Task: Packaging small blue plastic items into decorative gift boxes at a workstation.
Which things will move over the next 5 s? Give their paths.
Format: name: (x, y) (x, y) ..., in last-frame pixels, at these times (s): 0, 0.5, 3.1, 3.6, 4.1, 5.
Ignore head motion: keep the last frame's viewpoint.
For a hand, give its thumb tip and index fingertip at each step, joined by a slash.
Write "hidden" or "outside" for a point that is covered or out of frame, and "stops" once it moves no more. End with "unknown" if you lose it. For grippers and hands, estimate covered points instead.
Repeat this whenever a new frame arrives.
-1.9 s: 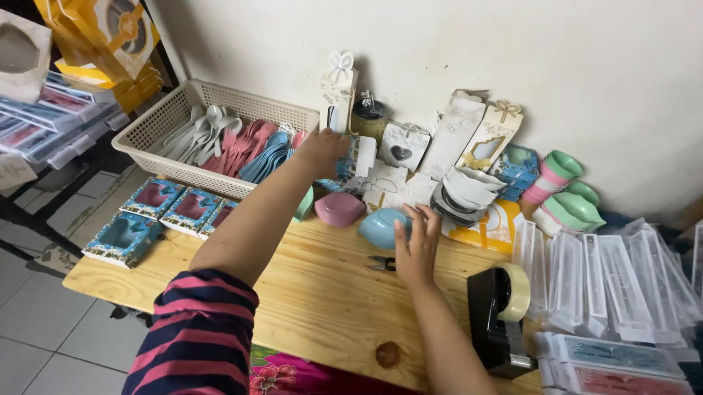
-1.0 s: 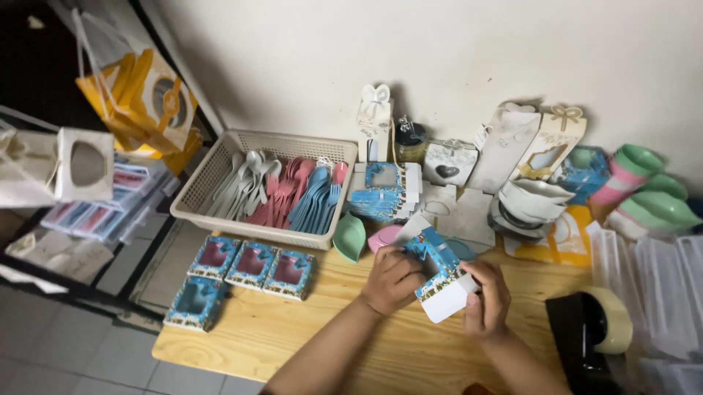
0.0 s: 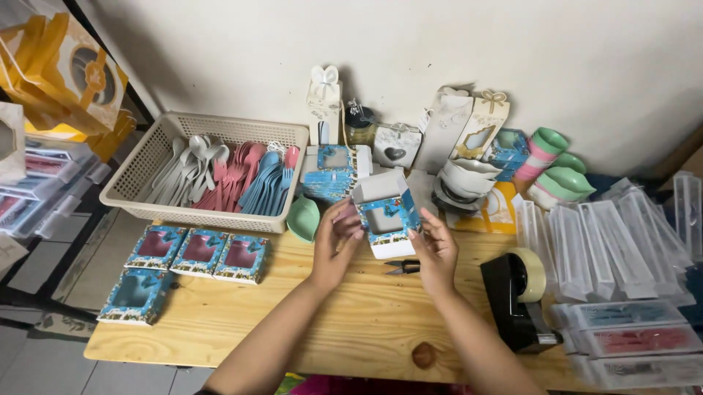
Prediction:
blue patterned window gift box: (387, 216) (375, 224) (370, 234) (368, 234) (358, 231) (366, 234)
left hand: (359, 231)/(351, 208) (357, 223)/(366, 229) (351, 218)/(357, 241) (348, 220)/(351, 242) (338, 217)/(347, 221) (355, 223)/(356, 211)
right hand: (409, 233)/(424, 210) (393, 234)/(396, 234) (576, 378)/(578, 382) (602, 394)/outside (464, 235)/(467, 245) (393, 245)/(374, 232)

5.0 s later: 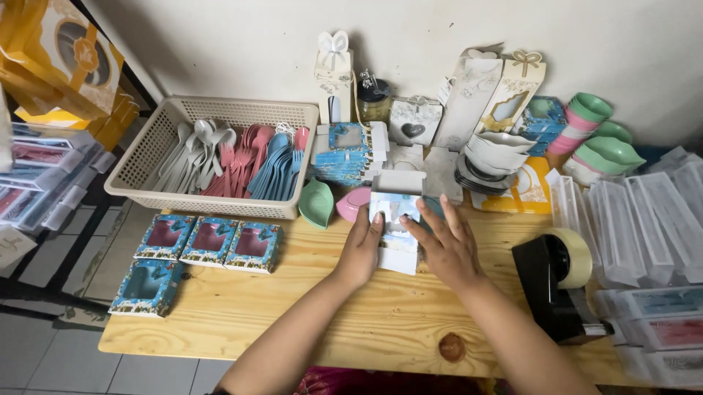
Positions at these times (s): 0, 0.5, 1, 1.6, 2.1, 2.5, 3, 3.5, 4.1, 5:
blue patterned window gift box: (395, 221) (429, 227) (415, 223) (415, 224) (410, 233) (412, 238) (416, 256) (416, 255) (411, 255) (407, 227)
left hand: (383, 211)/(382, 197) (402, 252)/(386, 192) (398, 245)/(386, 198) (393, 235)/(390, 197) (394, 240)/(391, 212) (398, 241)/(398, 222) (409, 254)/(407, 227) (407, 252)/(403, 224) (403, 243)/(400, 231) (414, 245)/(396, 206)
right hand: (424, 231)/(404, 218) (435, 247)/(441, 215) (423, 239)/(455, 201) (434, 233)/(447, 200) (424, 247)/(433, 212) (430, 245)/(427, 222) (429, 251)/(419, 232) (432, 249)/(451, 218) (425, 249)/(432, 228) (418, 240)/(437, 232)

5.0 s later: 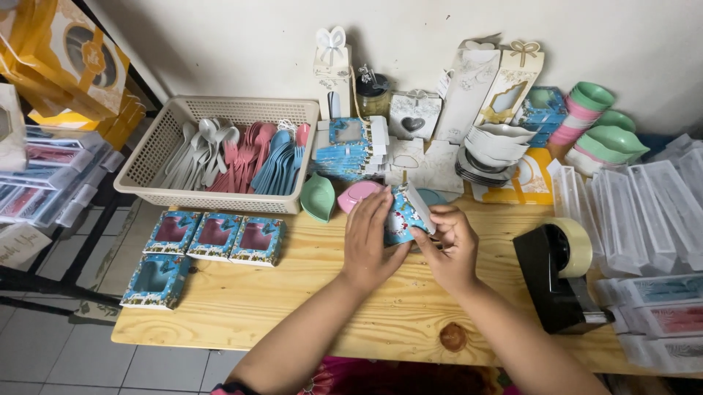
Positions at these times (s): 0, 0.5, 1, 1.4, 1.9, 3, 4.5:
left hand: (411, 234)/(392, 196) (418, 242)/(402, 204) (419, 241)/(405, 207) (418, 241)/(406, 208) (418, 241)/(400, 204) (420, 247)/(411, 214) (375, 213)/(391, 199)
right hand: (416, 229)/(435, 221) (424, 222)/(435, 226) (434, 220)/(439, 208) (430, 220)/(432, 211) (434, 223)/(426, 202) (411, 237)/(414, 200) (422, 230)/(405, 233)

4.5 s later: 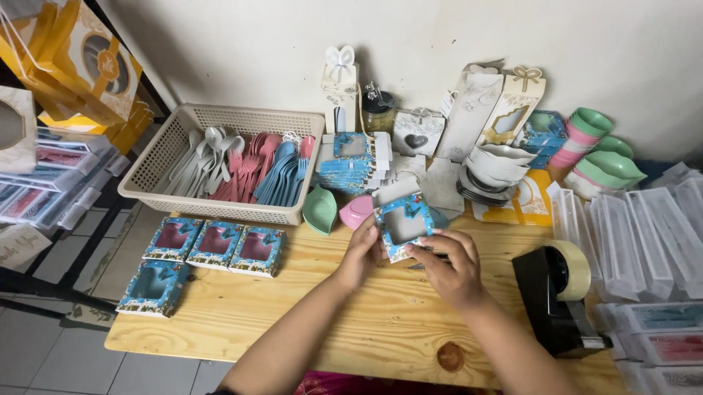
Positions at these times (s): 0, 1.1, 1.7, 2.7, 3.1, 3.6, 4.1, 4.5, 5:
blue patterned window gift box: (403, 223) (368, 221) stops
blue leaf-shaped plastic bowl: (437, 218) (420, 222) (423, 251) (411, 246) (402, 247) (386, 237) (397, 237) (422, 264) (408, 250)
small black thread snips: (441, 263) (441, 263) hidden (434, 268) (435, 274) (429, 254) (474, 243) (453, 231) (447, 222)
left hand: (378, 227)/(394, 214) (358, 227)/(356, 191) (416, 271)/(409, 229) (392, 242)/(383, 234) (399, 249)/(390, 237) (385, 240)/(378, 231) (388, 251)/(397, 229) (429, 282)/(430, 250) (421, 276)/(423, 244)
right hand: (424, 246)/(408, 248) (417, 236)/(430, 199) (437, 243)/(423, 240) (435, 278)/(437, 266) (433, 282)/(439, 274) (424, 262)/(418, 253) (429, 255)/(433, 235) (423, 248)/(422, 244) (427, 247)/(416, 240)

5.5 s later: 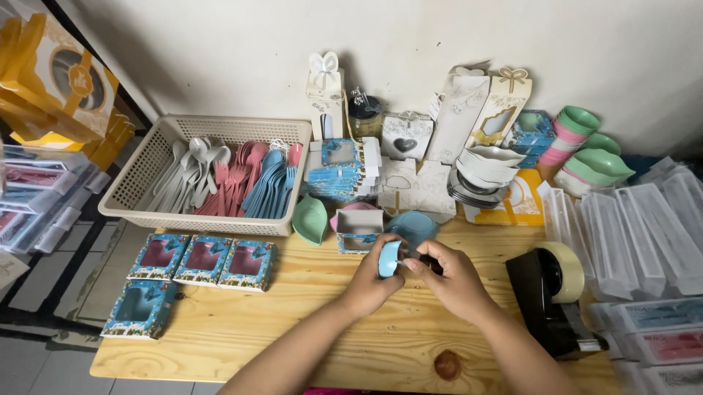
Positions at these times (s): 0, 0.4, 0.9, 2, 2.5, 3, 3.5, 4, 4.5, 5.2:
blue leaf-shaped plastic bowl: (389, 259) (390, 260) (392, 261) (392, 262) (394, 262) (408, 273) (406, 285) (403, 285) (397, 266) (395, 263)
small black thread snips: (425, 260) (423, 260) (424, 261) (427, 260) (428, 258) (446, 243) (434, 257) (458, 248) (436, 252) (425, 249)
left hand: (398, 276)/(405, 242) (399, 276)/(406, 244) (398, 279)/(406, 246) (398, 279)/(405, 246) (398, 275)/(405, 243) (415, 295)/(420, 262) (410, 296)/(425, 251) (401, 294)/(427, 264) (415, 292)/(414, 245) (409, 284)/(411, 244)
right hand: (411, 261)/(416, 269) (412, 258)/(418, 266) (412, 261)/(419, 270) (413, 257)/(420, 265) (416, 254)/(422, 263) (428, 237)/(437, 249) (412, 256)/(413, 251) (441, 237)/(428, 239) (418, 252)/(418, 243) (411, 248)/(416, 241)

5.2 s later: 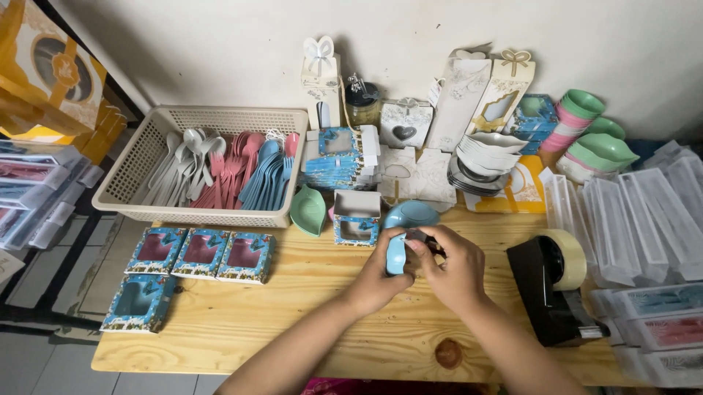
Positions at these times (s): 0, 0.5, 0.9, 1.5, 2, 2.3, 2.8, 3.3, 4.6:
blue leaf-shaped plastic bowl: (397, 255) (397, 256) (396, 255) (403, 262) (402, 265) (398, 269) (393, 266) (392, 267) (405, 283)
small black thread snips: (426, 240) (434, 240) (429, 241) (437, 248) (461, 239) (445, 249) (442, 243) (438, 249) (442, 225)
left hand: (411, 275)/(412, 235) (408, 273)/(413, 233) (413, 274)/(416, 235) (418, 282)/(427, 245) (406, 273)/(421, 239) (419, 254)/(421, 248) (416, 258)/(414, 255) (415, 259)/(413, 258) (428, 285)/(425, 278)
right hand: (413, 239)/(417, 232) (423, 237)/(416, 226) (415, 237)/(412, 223) (413, 256)/(416, 244) (439, 226)/(436, 243) (411, 254)/(415, 240) (423, 242)/(424, 219) (417, 250)/(415, 219) (447, 229)/(436, 214)

